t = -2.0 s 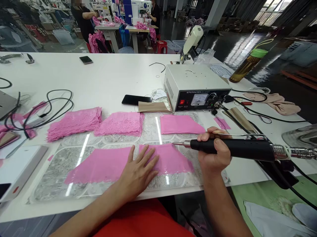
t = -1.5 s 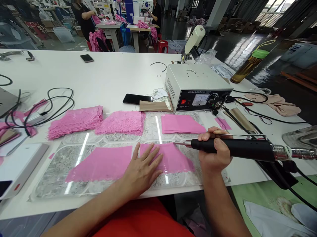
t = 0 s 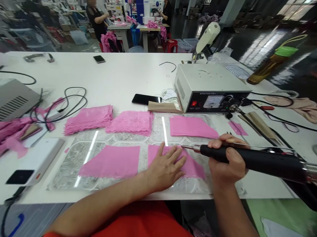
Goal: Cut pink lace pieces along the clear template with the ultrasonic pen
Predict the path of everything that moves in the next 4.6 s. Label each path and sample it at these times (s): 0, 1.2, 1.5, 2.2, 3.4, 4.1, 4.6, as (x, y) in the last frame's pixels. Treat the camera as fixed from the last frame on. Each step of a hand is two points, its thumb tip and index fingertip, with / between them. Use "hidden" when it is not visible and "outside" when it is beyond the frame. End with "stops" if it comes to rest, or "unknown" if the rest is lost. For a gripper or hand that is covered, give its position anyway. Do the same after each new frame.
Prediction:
black ultrasonic pen: (253, 160) (222, 162) (208, 161) (196, 159) (204, 158) (204, 167) (200, 167)
left hand: (185, 173)/(186, 158) (151, 193)/(157, 178) (161, 201)/(165, 180) (164, 203)/(168, 182) (168, 205)/(174, 185) (173, 208)/(179, 187) (173, 207)/(178, 187)
right hand: (228, 151)/(231, 144) (202, 156)/(201, 148) (186, 156)/(185, 146) (178, 154)/(177, 146) (179, 152)/(180, 146) (183, 162)/(181, 154) (180, 163)/(178, 157)

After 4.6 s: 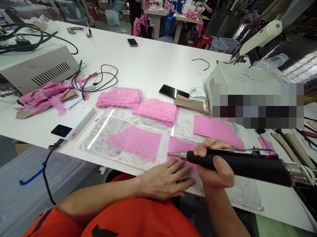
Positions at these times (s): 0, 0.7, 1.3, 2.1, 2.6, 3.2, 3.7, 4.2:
black ultrasonic pen: (242, 165) outside (301, 180) (285, 173) (283, 171) (263, 160) outside outside
left hand: (186, 195)/(194, 179) (187, 175)/(195, 166) (197, 180)/(203, 165) (201, 183)/(205, 167) (201, 184)/(204, 168) (200, 184)/(205, 168) (201, 183)/(207, 168) (216, 198)/(224, 182)
right hand: (214, 157)/(214, 150) (290, 178)/(287, 168) (264, 161)/(271, 154) (251, 155)/(258, 149) (248, 154)/(254, 150) (232, 147)/(237, 144) (291, 169)/(293, 162) outside

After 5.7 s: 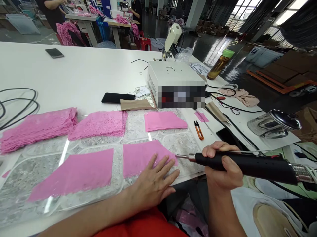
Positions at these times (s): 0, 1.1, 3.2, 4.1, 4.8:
black ultrasonic pen: (249, 165) (227, 154) (169, 163) stops
layered pink lace piece: (146, 156) (146, 156) (102, 164) (84, 179) (54, 147)
left hand: (177, 190)/(179, 172) (177, 193)/(179, 173) (70, 158)/(79, 158) (30, 206)/(39, 200) outside/(2, 153)
right hand: (222, 157)/(221, 151) (203, 149)/(204, 142) unknown

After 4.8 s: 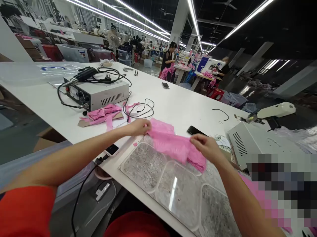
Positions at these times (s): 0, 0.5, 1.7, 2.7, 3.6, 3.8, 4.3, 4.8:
layered pink lace piece: (170, 144) (155, 128) (157, 125) stops
sheer pink lace piece: (197, 158) (197, 158) (187, 148) (169, 171) stops
sheer pink lace piece: hidden hidden hidden (193, 151) (187, 148) (187, 148) (187, 147) (192, 149)
left hand: (149, 127)/(149, 130) (140, 124)/(140, 126) (177, 147)/(177, 143) (151, 163)/(151, 167) (172, 144)/(171, 146) (175, 146)/(172, 145) (170, 142)/(169, 146) (173, 142)/(173, 143)
right hand: (190, 138)/(190, 143) (172, 133)/(170, 134) (192, 159)/(191, 154) (189, 191)/(179, 186) (193, 153)/(189, 151) (192, 154)/(189, 152) (192, 154)/(189, 152) (177, 145)/(176, 143)

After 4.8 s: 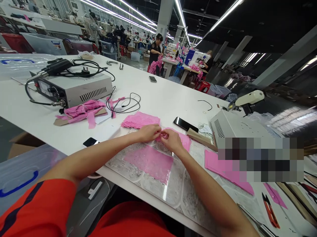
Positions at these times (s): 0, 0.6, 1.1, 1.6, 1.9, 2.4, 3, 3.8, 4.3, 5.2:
sheer pink lace piece: (176, 138) (177, 139) (198, 164) (203, 191) (200, 188) (202, 189) (202, 189) (202, 189) (202, 189) hidden
plain pink fabric piece: (225, 169) (225, 169) (225, 169) (225, 169) (225, 169) (225, 169) (224, 163) (220, 168) (205, 189) (195, 179)
left hand: (159, 134)/(159, 135) (179, 145)/(172, 140) (185, 163)/(186, 164) (183, 186)/(183, 187) (201, 168)/(198, 170) (213, 161)/(212, 156) (217, 158)/(216, 153) (209, 169)/(209, 172) (189, 188)/(190, 193) (230, 207)/(230, 213)
right hand: (162, 136)/(161, 135) (179, 130)/(180, 131) (223, 173)/(221, 182) (231, 214)/(236, 225) (224, 199)/(222, 202) (244, 190)/(240, 193) (224, 166)/(220, 163) (227, 181)/(222, 176) (233, 210)/(225, 202) (240, 215)/(238, 207)

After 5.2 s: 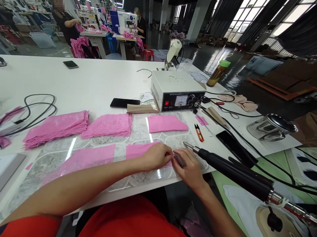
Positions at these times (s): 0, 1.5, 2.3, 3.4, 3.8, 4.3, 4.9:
right hand: (175, 158)/(173, 153) (175, 156)/(174, 155) (175, 156)/(174, 155) (177, 158)/(175, 159) (177, 157)/(174, 158) (182, 161)/(178, 161) (183, 161)/(179, 161)

